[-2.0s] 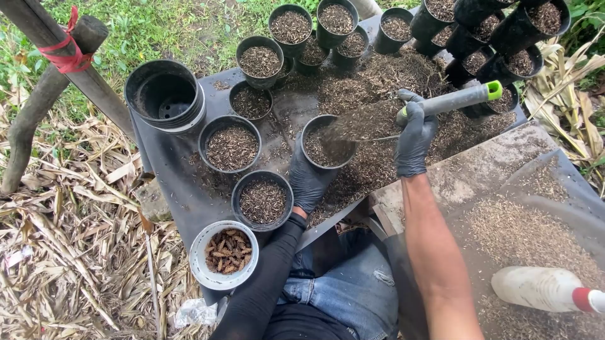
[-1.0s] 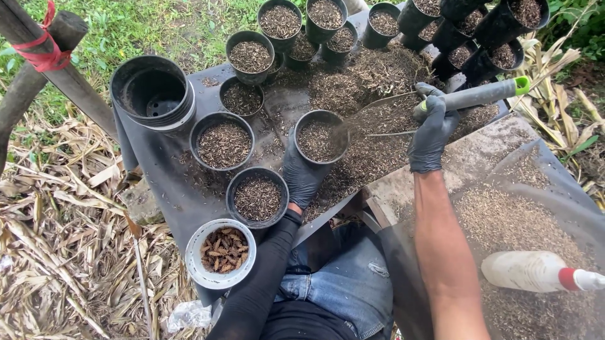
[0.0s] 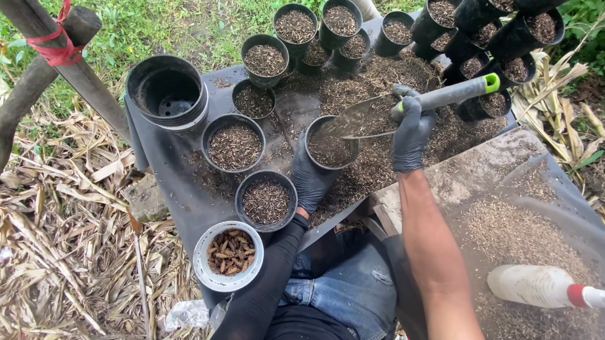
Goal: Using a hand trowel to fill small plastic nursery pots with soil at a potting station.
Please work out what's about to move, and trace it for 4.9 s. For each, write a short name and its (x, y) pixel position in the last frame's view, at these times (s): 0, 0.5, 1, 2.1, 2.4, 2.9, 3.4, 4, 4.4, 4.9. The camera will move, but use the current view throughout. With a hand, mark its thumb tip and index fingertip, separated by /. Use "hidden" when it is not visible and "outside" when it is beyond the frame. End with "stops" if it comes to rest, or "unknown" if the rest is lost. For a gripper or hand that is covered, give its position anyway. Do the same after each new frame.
metal hand trowel with grey and green handle: (406, 108) (416, 111) (441, 117) (410, 119) (397, 130) (426, 127) (427, 134) (406, 156) (416, 156) (408, 167)
left hand: (345, 161)/(314, 129) (344, 162)/(317, 130) (345, 163)/(316, 132) (345, 160)/(315, 126) (349, 160)/(318, 125) (346, 162)/(314, 128) (344, 167)/(304, 138) (350, 165)/(321, 129) (346, 166)/(314, 132) (346, 161)/(312, 127)
right hand: (405, 101)/(396, 89) (415, 104)/(407, 91) (440, 110)/(431, 96) (399, 112)/(400, 94) (388, 122)/(391, 95) (419, 115)/(436, 99) (424, 125)/(437, 114) (397, 148)/(407, 141) (406, 150)/(420, 143) (399, 162)/(413, 154)

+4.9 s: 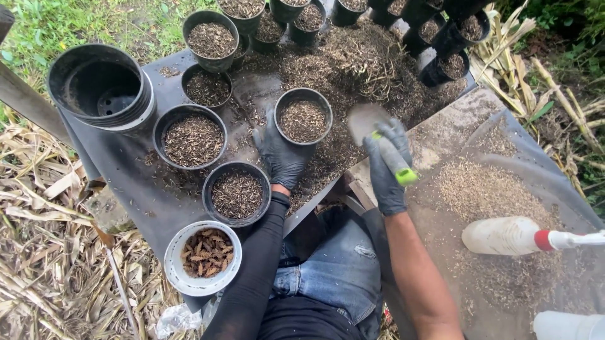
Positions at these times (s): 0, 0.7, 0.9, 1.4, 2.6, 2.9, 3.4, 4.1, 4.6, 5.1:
metal hand trowel with grey and green handle: (378, 140) (397, 141) (386, 141) (392, 128) (367, 120) (381, 123) (364, 106) (362, 128) (373, 134) (384, 132)
right hand: (368, 136)/(381, 126) (405, 126)/(405, 129) (390, 129)/(395, 134) (395, 124)/(404, 111) (369, 118)/(376, 110) (381, 120)/(389, 113) (361, 103)/(371, 97) (350, 130)/(354, 120) (380, 120)/(382, 127) (393, 126)/(396, 122)

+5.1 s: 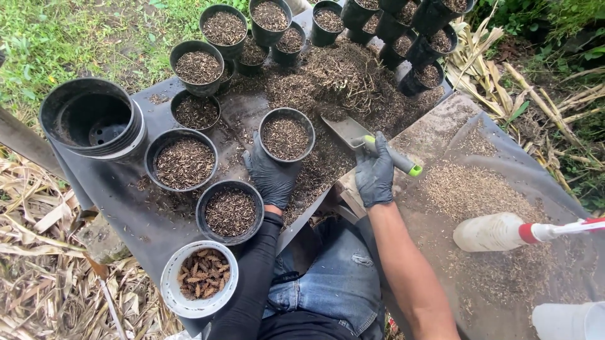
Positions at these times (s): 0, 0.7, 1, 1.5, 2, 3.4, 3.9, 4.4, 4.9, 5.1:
metal hand trowel with grey and green handle: (369, 143) (362, 143) (350, 147) (336, 155) (363, 147) (373, 172) (373, 174) (378, 174) (355, 158) (352, 145)
left hand: (304, 154)/(257, 130) (303, 157)/(258, 133) (303, 157)/(258, 133) (302, 159)/(263, 136) (302, 159)/(264, 134) (307, 156)/(267, 132) (301, 161)/(264, 139) (313, 160)/(276, 139) (311, 160)/(270, 137) (310, 160)/(267, 137)
right hand: (376, 136)/(378, 132) (366, 146)/(374, 136) (351, 148)/(358, 141) (328, 161)/(332, 151) (356, 151)/(362, 141) (365, 183)/(376, 169) (363, 185)/(377, 169) (366, 185)/(381, 168) (359, 159)/(369, 151) (357, 147)/(369, 143)

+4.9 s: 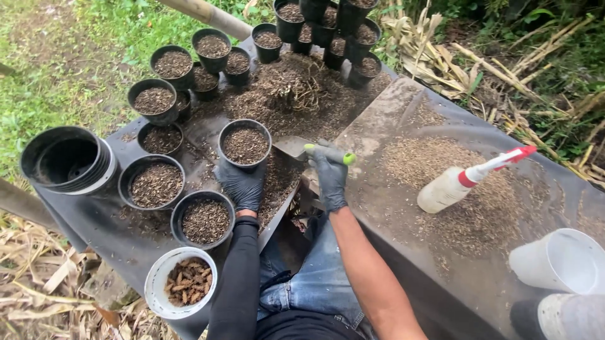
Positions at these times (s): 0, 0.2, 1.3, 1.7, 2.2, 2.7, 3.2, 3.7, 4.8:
metal hand trowel with grey and green handle: (309, 149) (306, 138) (281, 150) (290, 147) (284, 152) (301, 143) (309, 145) (287, 150) (281, 155)
right hand: (312, 149)/(321, 141) (309, 139)/(320, 134) (290, 162)/(300, 154) (295, 163)/(298, 153) (281, 163)/(286, 154) (310, 138)/(318, 137) (327, 151)/(334, 148) (297, 155)/(307, 152) (277, 167)/(281, 161)

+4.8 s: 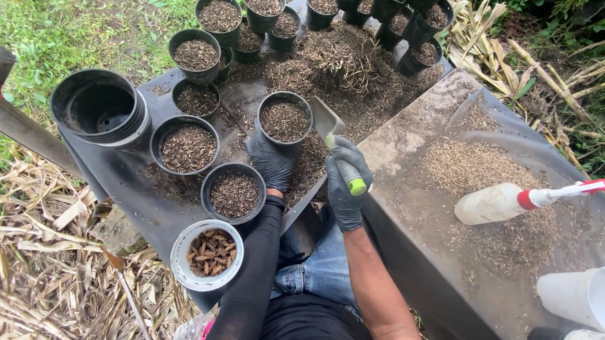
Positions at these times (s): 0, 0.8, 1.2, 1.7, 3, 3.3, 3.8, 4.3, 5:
metal hand trowel with grey and green handle: (332, 142) (375, 135) (357, 137) (358, 130) (361, 139) (357, 142) (353, 138) (356, 125) (343, 121)
right hand: (325, 154)/(331, 148) (399, 130)/(403, 131) (355, 131)/(378, 117) (346, 121)/(353, 116) (355, 129)/(359, 123) (351, 134)/(355, 131) (352, 124)/(356, 122) (350, 117)/(367, 108) (335, 117)/(348, 111)

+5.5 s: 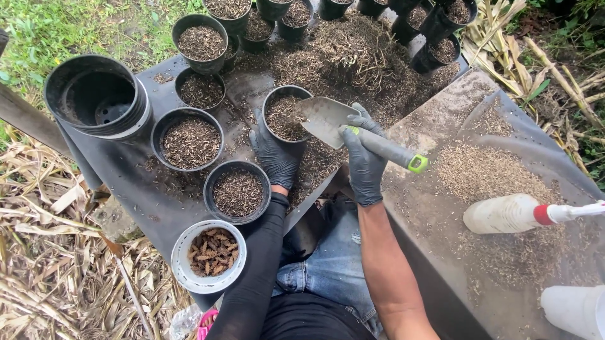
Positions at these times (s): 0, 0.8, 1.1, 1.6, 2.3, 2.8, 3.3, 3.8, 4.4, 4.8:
metal hand trowel with grey and green handle: (353, 132) (360, 116) (368, 116) (374, 117) (364, 111) (356, 127) (365, 127) (362, 123) (367, 127) (357, 125)
right hand: (340, 125)/(352, 121) (357, 103)/(365, 102) (367, 106)/(378, 101) (376, 110)/(385, 105) (354, 101)/(368, 91) (342, 118)/(352, 114) (361, 114)/(369, 114) (366, 112)/(373, 110) (374, 121)/(380, 120) (362, 118)/(371, 115)

